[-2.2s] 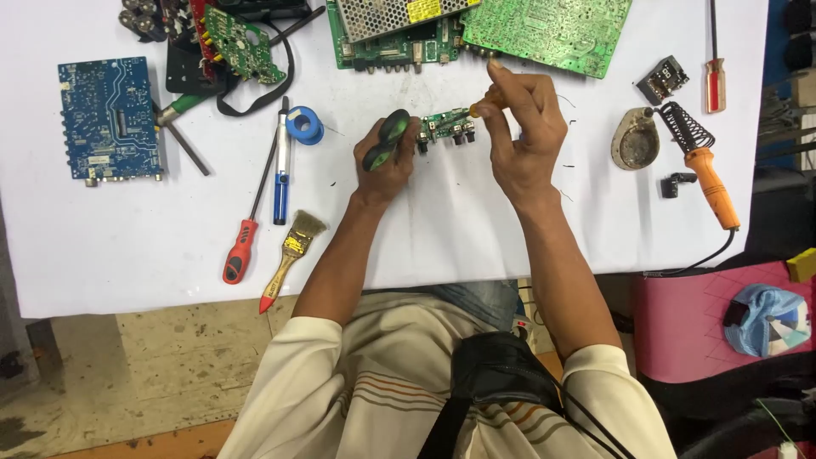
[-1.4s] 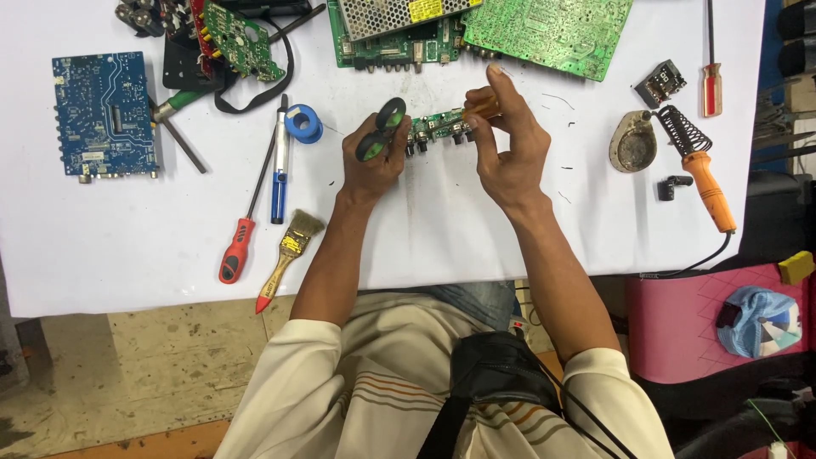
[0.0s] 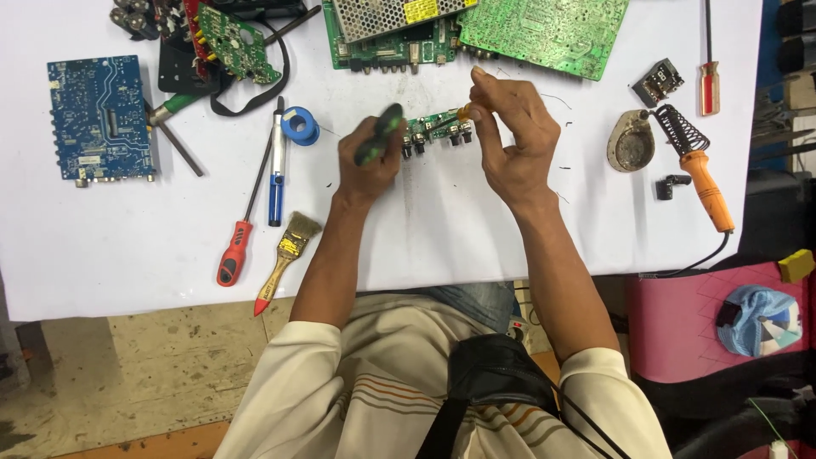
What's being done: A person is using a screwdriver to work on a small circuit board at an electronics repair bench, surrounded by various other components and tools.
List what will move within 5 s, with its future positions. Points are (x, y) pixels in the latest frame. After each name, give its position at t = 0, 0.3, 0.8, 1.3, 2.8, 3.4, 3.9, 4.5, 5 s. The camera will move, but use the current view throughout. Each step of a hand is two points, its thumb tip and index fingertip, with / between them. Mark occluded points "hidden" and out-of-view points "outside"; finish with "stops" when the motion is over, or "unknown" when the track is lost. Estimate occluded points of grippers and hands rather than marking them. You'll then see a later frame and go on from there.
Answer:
green and black handled scissors: (379, 135) (382, 132) (380, 131) (385, 134) (366, 125) (375, 130) stops
amber-handled screwdriver: (465, 113) (465, 114) (465, 110) (458, 115) (466, 109) (444, 119) stops
left hand: (403, 126)/(397, 132) (405, 124)/(395, 126) (402, 126)/(395, 125) (405, 126)/(396, 128) (394, 125)/(390, 114) (400, 126)/(384, 143) (396, 126)/(394, 120) (400, 124)/(392, 126) (396, 122)/(387, 130)
right hand: (478, 102)/(481, 75) (479, 99)/(484, 79) (489, 99)/(480, 66) (457, 110)/(461, 78) (465, 97)/(483, 67) (453, 109)/(457, 80) (450, 114)/(448, 87) (438, 112)/(442, 81) (443, 108)/(443, 86)

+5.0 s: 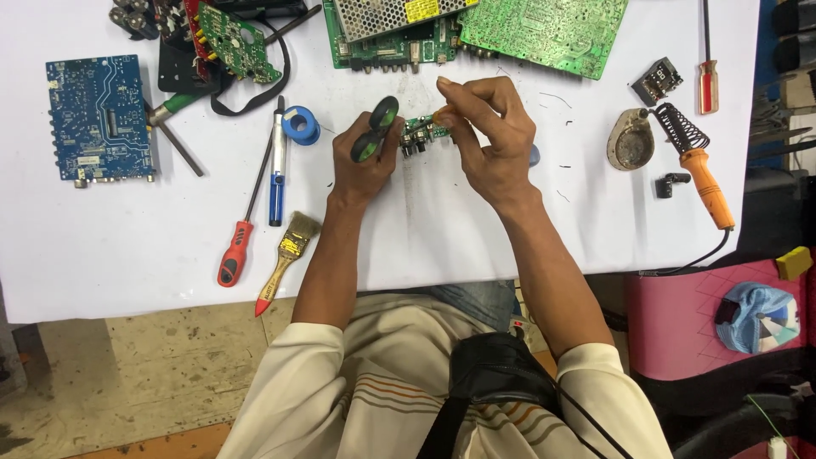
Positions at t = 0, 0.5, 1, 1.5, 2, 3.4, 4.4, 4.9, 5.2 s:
green and black handled scissors: (375, 130) (375, 129) (377, 130) (377, 131) (378, 131) (376, 130) (395, 140) (389, 141) (384, 137)
amber-handled screwdriver: (442, 115) (444, 112) (442, 112) (443, 112) (436, 121) (442, 113) (486, 105) stops
left hand: (398, 122)/(389, 129) (399, 123)/(386, 132) (401, 123)/(390, 133) (402, 125)/(394, 124) (402, 124)/(393, 128) (403, 125)/(396, 126) (422, 130)/(416, 133) (419, 131)/(414, 123) (415, 129)/(415, 122)
right hand: (446, 107)/(447, 85) (459, 104)/(451, 78) (459, 107)/(451, 78) (448, 109)/(447, 82) (438, 115)/(435, 97) (455, 109)/(449, 79) (487, 103)/(501, 72) (485, 101)/(496, 80) (497, 98)/(500, 76)

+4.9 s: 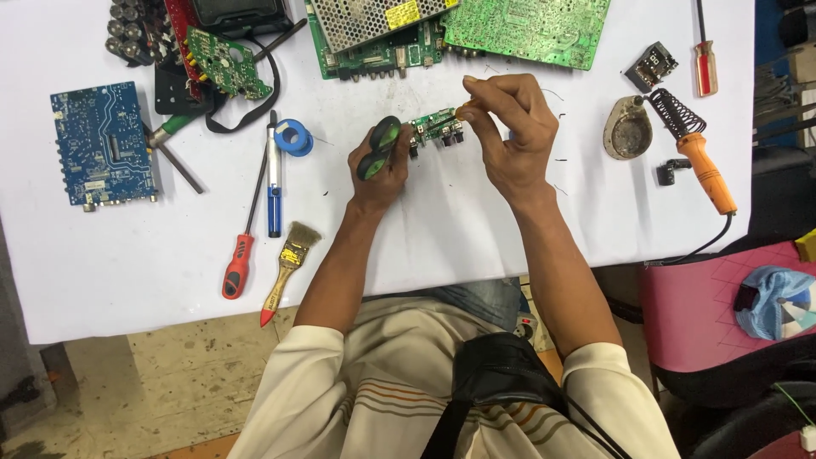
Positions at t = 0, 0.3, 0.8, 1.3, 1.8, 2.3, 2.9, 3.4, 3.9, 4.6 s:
green and black handled scissors: (379, 148) (374, 144) (373, 141) (382, 144) (380, 147) (376, 165) (401, 157) (393, 154) (397, 157) (399, 159)
amber-handled screwdriver: (464, 112) (468, 110) (465, 109) (463, 111) (463, 107) (467, 109) (489, 106) (487, 106) (482, 108) (493, 102)
left hand: (407, 136)/(402, 128) (404, 134)/(403, 128) (406, 135)/(404, 126) (410, 134)/(404, 137) (409, 135)/(404, 132) (411, 140)/(415, 139) (428, 139)/(427, 137) (419, 135)/(421, 131) (426, 138)/(427, 134) (428, 139)/(428, 134)
right hand: (465, 103)/(471, 82) (477, 99)/(474, 78) (469, 100)/(475, 75) (461, 102)/(470, 79) (479, 99)/(473, 62) (466, 111)/(476, 71) (497, 103)/(512, 63) (488, 96)/(501, 69) (493, 102)/(494, 73) (502, 95)/(520, 59)

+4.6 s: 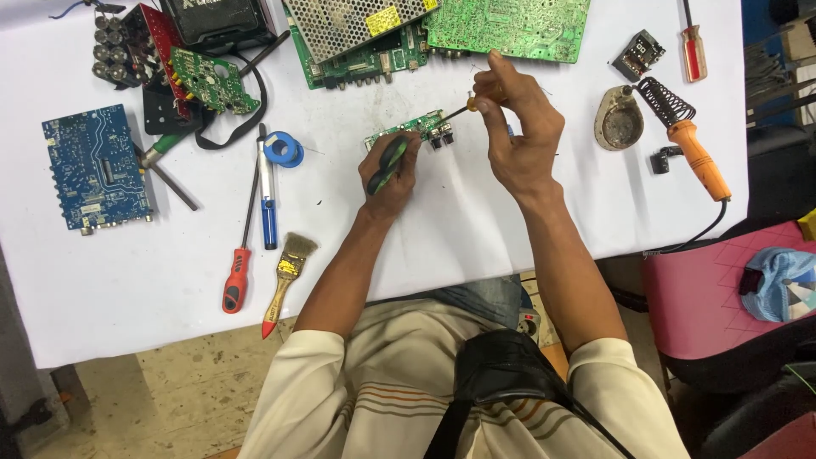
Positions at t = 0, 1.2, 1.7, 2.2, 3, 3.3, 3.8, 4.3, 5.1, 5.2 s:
amber-handled screwdriver: (474, 103) (469, 106) (473, 106) (465, 104) (465, 106) (462, 102) (455, 113) stops
right hand: (484, 95)/(496, 60) (471, 101)/(476, 73) (494, 97)/(493, 64) (477, 96)/(477, 73) (471, 95)/(475, 72) (463, 95)/(472, 58) (467, 106)/(468, 73) (471, 98)/(480, 71) (473, 103)/(473, 74) (469, 108)/(465, 74)

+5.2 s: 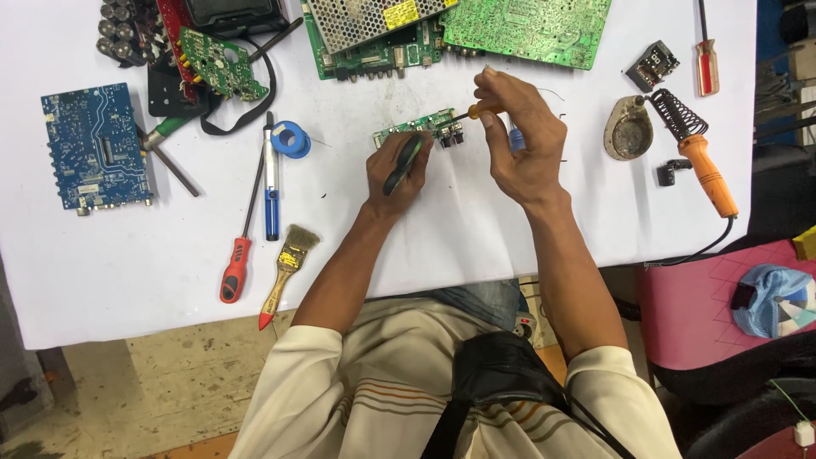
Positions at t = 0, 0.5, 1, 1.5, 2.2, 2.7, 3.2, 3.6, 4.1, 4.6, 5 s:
green and black handled scissors: (404, 164) (403, 163) (374, 154) (362, 156) (376, 149) (379, 152) (375, 152) (372, 145) (371, 143) (374, 145) (378, 150)
amber-handled screwdriver: (477, 111) (479, 105) (477, 108) (467, 115) (469, 113) (459, 112) stops
left hand: (426, 142)/(424, 137) (428, 141)/(426, 136) (405, 136)/(406, 133) (394, 137)/(394, 133) (404, 136)/(400, 131) stops
right hand: (488, 109)/(489, 75) (477, 102)/(498, 67) (487, 99)/(495, 59) (475, 103)/(484, 71) (476, 102)/(489, 74) (474, 103)/(469, 70) (463, 100)/(470, 68) (470, 98)/(467, 70) (477, 100)/(476, 63) (480, 102)/(480, 68) (477, 103)/(472, 67)

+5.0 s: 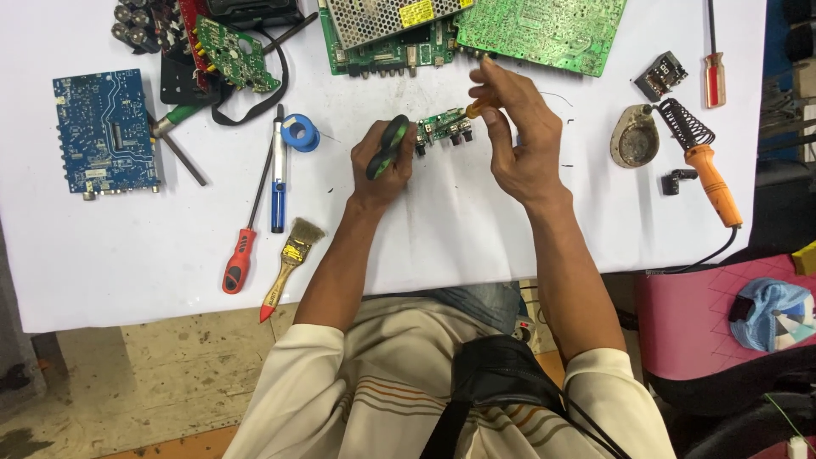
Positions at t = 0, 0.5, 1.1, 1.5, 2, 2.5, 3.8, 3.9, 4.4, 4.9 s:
green and black handled scissors: (388, 147) (386, 144) (390, 146) (384, 140) (398, 151) (393, 148) (408, 156) (409, 158) stops
amber-handled screwdriver: (474, 110) (481, 110) (480, 111) (481, 110) (494, 112) (487, 107) (488, 111) (490, 111) (492, 111) (504, 110)
left hand: (413, 131)/(407, 132) (411, 131)/(412, 129) (416, 135)/(414, 132) (415, 134)/(413, 125) (421, 137)/(415, 132) (419, 133)/(410, 142) (435, 138)/(431, 134) (436, 139)/(429, 137) (436, 139)/(431, 135) (437, 143)/(436, 136)
right hand: (490, 102)/(488, 65) (489, 102)/(509, 64) (492, 107)/(508, 59) (496, 105)/(505, 62) (499, 101)/(520, 68) (490, 111)/(508, 59) (487, 101)/(516, 61) (498, 102)/(524, 62) (489, 107)/(516, 67) (518, 104)/(541, 63)

